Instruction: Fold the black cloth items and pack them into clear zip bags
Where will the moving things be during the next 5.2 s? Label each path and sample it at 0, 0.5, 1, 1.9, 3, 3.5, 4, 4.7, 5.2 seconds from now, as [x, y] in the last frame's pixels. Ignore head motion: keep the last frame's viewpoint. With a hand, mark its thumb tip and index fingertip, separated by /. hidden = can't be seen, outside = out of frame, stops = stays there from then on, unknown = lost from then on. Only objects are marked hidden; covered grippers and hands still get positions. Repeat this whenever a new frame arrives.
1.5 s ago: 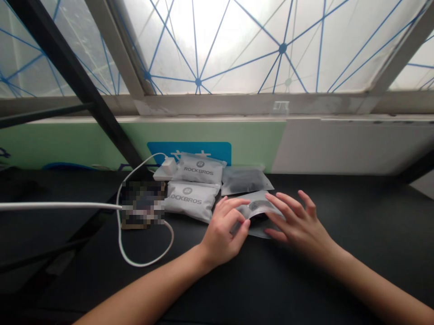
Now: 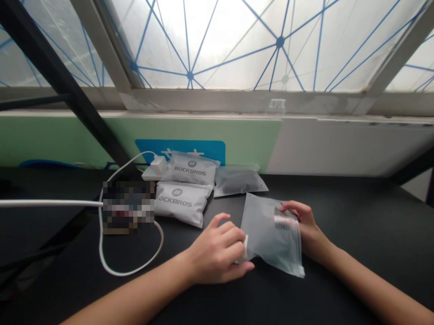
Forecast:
large clear zip bag with label: [271, 235] [265, 263] [262, 245] [259, 251] [215, 251] [208, 275] [187, 268] stops
black cloth with white logo: [277, 231] [272, 242] [273, 225] [288, 206] [277, 210] [282, 212] [269, 226] [287, 222] [308, 232]
left hand: [248, 255]/[238, 255] [238, 223]/[229, 203] [234, 219]/[233, 203] [231, 224]/[237, 207] [250, 261]/[241, 265] [246, 251]/[253, 222] [233, 238]/[239, 212] [288, 248]/[272, 227] [258, 244]/[247, 243]
right hand: [283, 227]/[279, 216] [278, 240]/[278, 238] [297, 221]/[280, 221] [303, 212]/[293, 199] [284, 221]/[286, 213] [290, 208]/[290, 209] [287, 208]/[278, 204] [300, 243]/[288, 224] [349, 241]/[347, 241]

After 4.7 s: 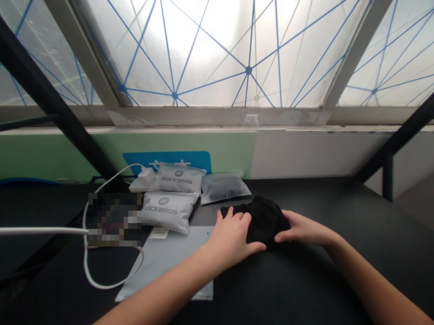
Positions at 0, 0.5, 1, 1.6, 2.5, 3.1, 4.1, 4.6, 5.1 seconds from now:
large clear zip bag with label: [170, 260] [170, 260] [170, 260] [170, 260] [170, 260] [141, 297] [210, 203] [217, 210] [214, 211]
black cloth with white logo: [261, 221] [277, 226] [272, 233] [280, 261] [292, 235] [284, 232] stops
left hand: [263, 244]/[251, 227] [235, 242]/[226, 243] [238, 262]/[245, 236] [246, 227]/[246, 232] [247, 253]/[250, 232] [159, 246]/[170, 242] [182, 196]/[176, 184] [232, 238]/[231, 215] [220, 232]/[232, 220]
right hand: [273, 238]/[265, 223] [315, 233]/[317, 234] [304, 249]/[297, 223] [326, 216]/[322, 213] [264, 217]/[262, 199] outside/[174, 318] [233, 194]/[233, 187] [236, 198]/[238, 194] [231, 178]/[237, 185]

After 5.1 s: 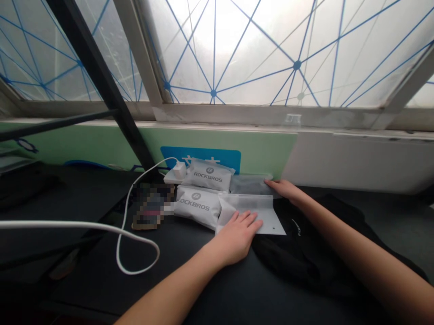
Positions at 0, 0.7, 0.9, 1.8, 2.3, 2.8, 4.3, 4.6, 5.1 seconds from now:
large clear zip bag with label: [251, 213] [255, 193] [246, 190] [255, 187] stops
small frosted zip bag: [252, 185] [313, 179] [299, 194] [285, 212] [278, 209] [263, 210] [272, 221] [267, 220] [261, 218]
black cloth balaclava: hidden [309, 187] [298, 201] [282, 218] [278, 213] hidden hidden hidden hidden
left hand: [252, 235]/[264, 224] [258, 205]/[269, 201] [257, 207]/[259, 208] [266, 201]/[268, 205] [257, 197]/[258, 199] [301, 205]/[302, 206] [256, 218]/[253, 220] [254, 215]/[251, 216] [260, 223]/[251, 212]
right hand: [263, 180]/[268, 188] [343, 177]/[334, 180] [331, 186]/[324, 193] [302, 210]/[298, 201] [304, 205]/[299, 201] [306, 207]/[309, 211] [282, 208]/[275, 215] [276, 216]/[272, 220] [271, 218]/[267, 220]

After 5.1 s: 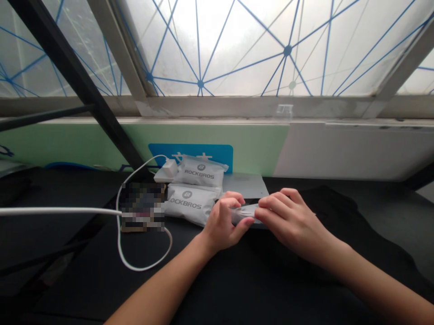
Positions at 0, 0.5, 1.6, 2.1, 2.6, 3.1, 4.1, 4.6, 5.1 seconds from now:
small frosted zip bag: [251, 215] [260, 214] [291, 213] [258, 194] [254, 196] [250, 198] [250, 202] [255, 197] [248, 191]
black cloth balaclava: hidden [260, 219] [298, 196] [336, 215] [328, 250] stops
left hand: [251, 219]/[241, 209] [242, 211]/[243, 214] [259, 213]/[247, 230] [234, 189]/[228, 208] [233, 201]/[232, 186] [249, 216]/[257, 210] [246, 209]/[240, 199] [245, 203]/[242, 185] [246, 216]/[246, 197]
right hand: [261, 214]/[258, 216] [269, 207]/[268, 213] [305, 197]/[305, 195] [334, 203]/[323, 200] [294, 205]/[283, 196] [259, 182]/[264, 184] [254, 227]/[246, 203] [266, 204]/[253, 200] [250, 207]/[242, 198]

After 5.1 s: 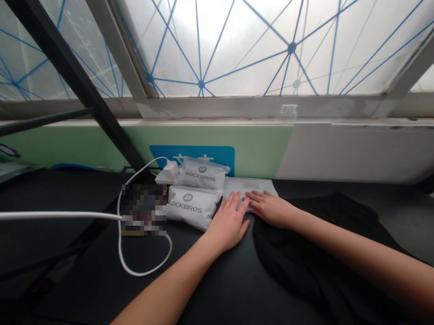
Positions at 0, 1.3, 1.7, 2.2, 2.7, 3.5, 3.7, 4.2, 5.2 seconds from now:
black cloth balaclava: [332, 262] [340, 271] [354, 265] [308, 228] [287, 235] [350, 267] [423, 288] [334, 254] [310, 257]
left hand: [248, 220]/[248, 200] [285, 265]/[277, 268] [294, 247]/[289, 220] [285, 214]/[273, 198] [244, 216]/[241, 187] [290, 223]/[284, 233] [339, 215]/[328, 221] [277, 213]/[273, 198] [308, 260]/[300, 228]
right hand: [252, 210]/[244, 201] [348, 249]/[337, 220] [343, 228]/[339, 220] [303, 216]/[300, 188] [315, 263]/[308, 248] [420, 234]/[403, 232] outside [341, 209]/[335, 203] [305, 228]/[301, 209]

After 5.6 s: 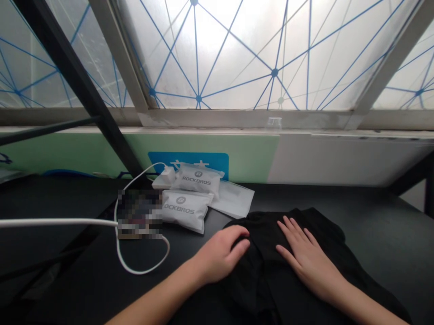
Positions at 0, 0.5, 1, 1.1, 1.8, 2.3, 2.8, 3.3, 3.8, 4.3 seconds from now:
black cloth balaclava: [275, 264] [272, 263] [266, 258] [265, 253] [265, 259] stops
filled ROCKBROS zip bag: [185, 209] [185, 209] [185, 209] [185, 209] [183, 210] [182, 199] [263, 217] [269, 217] stops
left hand: [247, 241]/[251, 236] [241, 208]/[242, 214] [249, 212]/[250, 205] [260, 232]/[258, 214] [258, 244]/[256, 221] [259, 250]/[255, 225] [234, 212]/[229, 196] [245, 218]/[243, 209] [237, 206]/[232, 202] [238, 211]/[242, 211]
right hand: [277, 248]/[276, 224] [278, 249]/[278, 225] [260, 233]/[265, 214] [258, 230]/[263, 212] [183, 222]/[187, 199] [200, 211]/[190, 188] [275, 233]/[268, 211] [294, 204]/[292, 208] [302, 205]/[304, 209] [305, 211]/[307, 215]

